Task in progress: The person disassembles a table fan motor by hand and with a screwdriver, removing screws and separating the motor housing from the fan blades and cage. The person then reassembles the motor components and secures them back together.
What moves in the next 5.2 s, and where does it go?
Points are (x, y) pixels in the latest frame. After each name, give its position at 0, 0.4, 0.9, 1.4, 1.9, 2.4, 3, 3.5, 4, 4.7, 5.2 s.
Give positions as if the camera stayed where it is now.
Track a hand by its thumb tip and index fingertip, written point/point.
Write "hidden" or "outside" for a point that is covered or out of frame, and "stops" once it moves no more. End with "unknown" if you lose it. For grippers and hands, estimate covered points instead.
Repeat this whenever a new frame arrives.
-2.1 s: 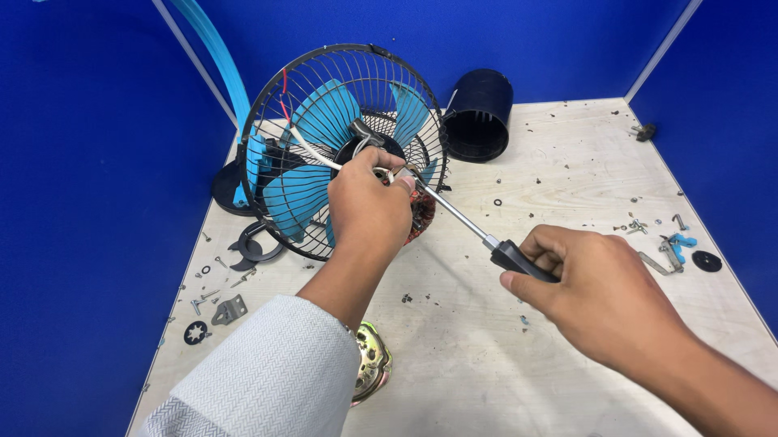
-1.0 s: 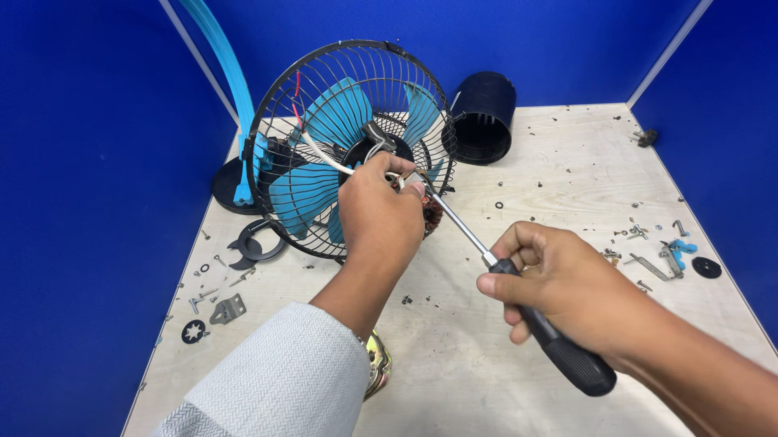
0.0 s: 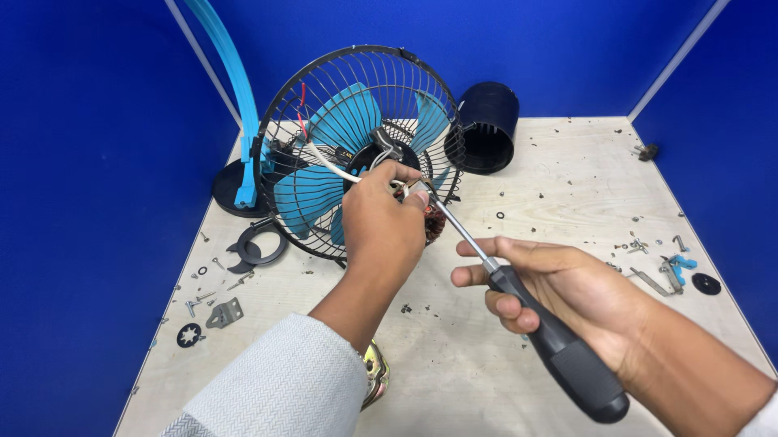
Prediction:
black-handled screwdriver: (523, 301) (483, 243) (515, 315) (477, 312) (496, 307) (531, 275) (527, 283) (509, 261) (526, 286) (521, 266) (506, 259)
right hand: (496, 240)/(460, 250) (478, 257)/(477, 274) (484, 263)/(445, 262) (470, 274)/(423, 270) (502, 318)/(504, 331) (539, 313)/(553, 293) (509, 305)/(534, 286) (499, 263)/(528, 309) (516, 252)/(489, 269) (512, 289)/(520, 278) (501, 268)/(509, 274)

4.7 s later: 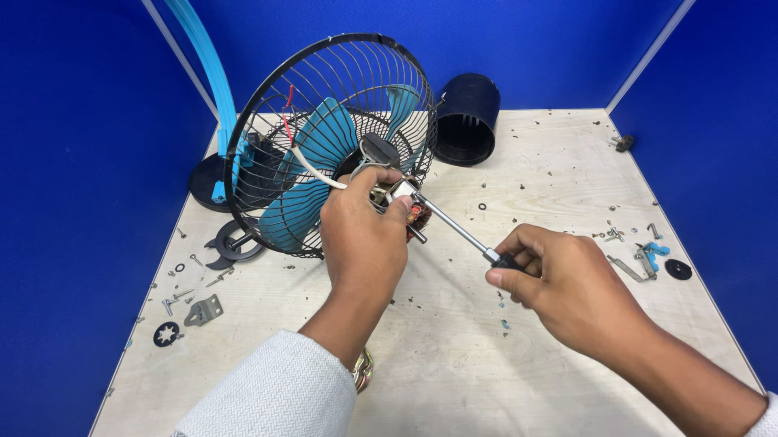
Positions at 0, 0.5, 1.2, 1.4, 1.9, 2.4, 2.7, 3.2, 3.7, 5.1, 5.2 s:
black-handled screwdriver: (502, 261) (487, 254) (501, 281) (475, 303) (481, 301) (499, 259) (493, 274) (489, 275) (483, 266) (493, 282) (493, 287)
left hand: (408, 199)/(398, 180) (400, 199)/(390, 182) (399, 196)/(393, 178) (398, 204)/(395, 180) (396, 207)/(393, 181) (391, 195)/(387, 174) stops
right hand: (493, 284)/(501, 273) (482, 263)/(490, 269) (490, 245)/(444, 251) (474, 270)/(431, 269) (481, 323)/(482, 324) (500, 291)/(529, 290) (489, 262)/(487, 281) (480, 292)/(495, 285) (480, 281)/(496, 258) (475, 237)/(444, 268) (484, 237)/(452, 265)

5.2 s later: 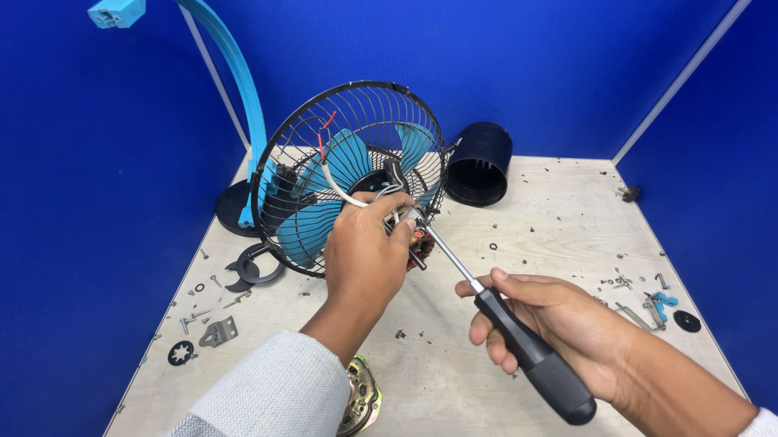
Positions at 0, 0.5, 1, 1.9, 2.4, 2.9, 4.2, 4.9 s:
table fan head with black cage, blue blades and motor: (353, 181) (349, 180) (354, 175) (363, 176) (356, 171) (377, 186) stops
black-handled screwdriver: (501, 318) (482, 288) (470, 282) (533, 324) (493, 343) stops
left hand: (409, 225)/(408, 206) (411, 224)/(410, 206) (411, 225)/(412, 205) (400, 221)/(394, 184) (367, 208)/(371, 174) (329, 249)/(322, 233) (415, 275)/(390, 220) (416, 253)/(405, 206)
right hand: (495, 271)/(463, 296) (481, 290)/(460, 264) (465, 289)/(454, 256) (517, 331)/(523, 304) (411, 241)/(409, 233) (398, 229)/(415, 210) (619, 275)/(620, 274) (620, 283)/(623, 278)

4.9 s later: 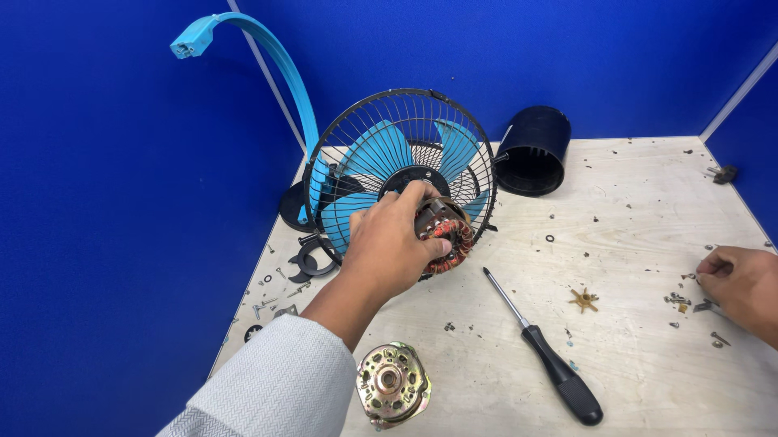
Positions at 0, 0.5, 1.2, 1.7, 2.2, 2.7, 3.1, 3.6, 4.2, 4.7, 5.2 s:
table fan head with black cage, blue blades and motor: (402, 185) (405, 184) (396, 185) (400, 183) (405, 180) (395, 185) (420, 177) (405, 180) (416, 177) (421, 177) (423, 174)
left hand: (449, 251)/(437, 204) (450, 245)/(436, 200) (457, 246)/(437, 203) (457, 251)/(444, 209) (457, 254)/(446, 212) (461, 255)/(444, 206) (465, 240)/(443, 217) (443, 222)/(429, 207) (457, 228)/(438, 210) (462, 236)/(433, 208) (466, 243)/(438, 210)
right hand: (699, 277)/(702, 272) (704, 281)/(703, 269) (455, 228)/(466, 228) (458, 235)/(466, 231) (462, 237)/(467, 228) (474, 221)/(470, 209) (459, 233)/(464, 224) (752, 267)/(745, 270) (734, 269)/(743, 274) (636, 223)/(634, 225) (459, 216)/(459, 217)

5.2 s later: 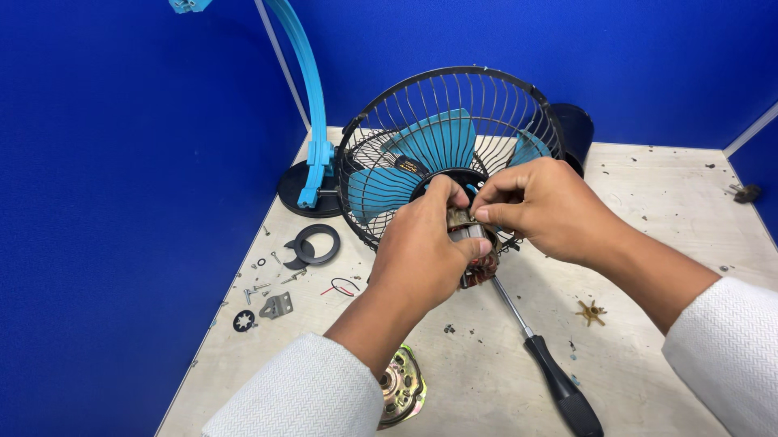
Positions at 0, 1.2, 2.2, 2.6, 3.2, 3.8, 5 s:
table fan head with black cage, blue blades and motor: (450, 168) (446, 172) (434, 160) stops
left hand: (489, 245)/(461, 208) (489, 251)/(466, 212) (480, 221)/(472, 193) (474, 208)/(471, 185) (481, 215)/(474, 187) (480, 209)/(485, 184) (478, 212)/(475, 188)
right hand: (481, 215)/(479, 216) (478, 218)/(475, 210) (485, 235)/(490, 201) (486, 223)/(487, 195) (494, 213)/(493, 202) stops

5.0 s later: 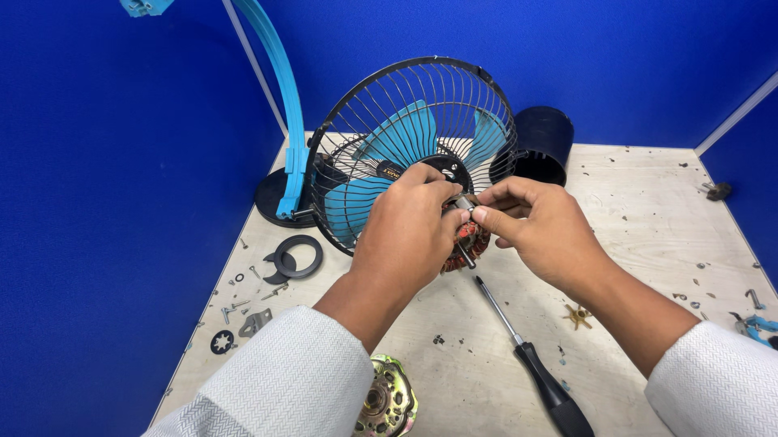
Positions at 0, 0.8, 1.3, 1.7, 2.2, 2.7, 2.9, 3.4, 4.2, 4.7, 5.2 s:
table fan head with black cage, blue blades and motor: (413, 161) (407, 178) (398, 174) (398, 174) (394, 174) (397, 174) (395, 175) (396, 174) (397, 177) stops
black-handled screwdriver: (530, 358) (541, 370) (596, 320) (573, 308) (579, 296) (579, 301) (582, 297) (579, 306) (593, 299) (588, 306) (589, 306)
left hand: (462, 213)/(458, 190) (456, 201)/(451, 185) (462, 207)/(454, 187) (460, 208)/(453, 190) (468, 211)/(454, 191) (471, 210)/(455, 189) (474, 213)/(458, 191) (479, 220)/(451, 204) (482, 223)/(456, 212) (485, 223)/(465, 201) (485, 220)/(466, 202)
right hand: (478, 213)/(477, 205) (540, 423)/(561, 361) (630, 376)/(629, 350) (598, 349)/(595, 323) (595, 346)/(626, 311) (593, 337)/(614, 313) (614, 351)/(634, 331) (603, 357)/(625, 335) (627, 349)/(646, 345) (600, 346)/(624, 354) (586, 332)/(615, 338)

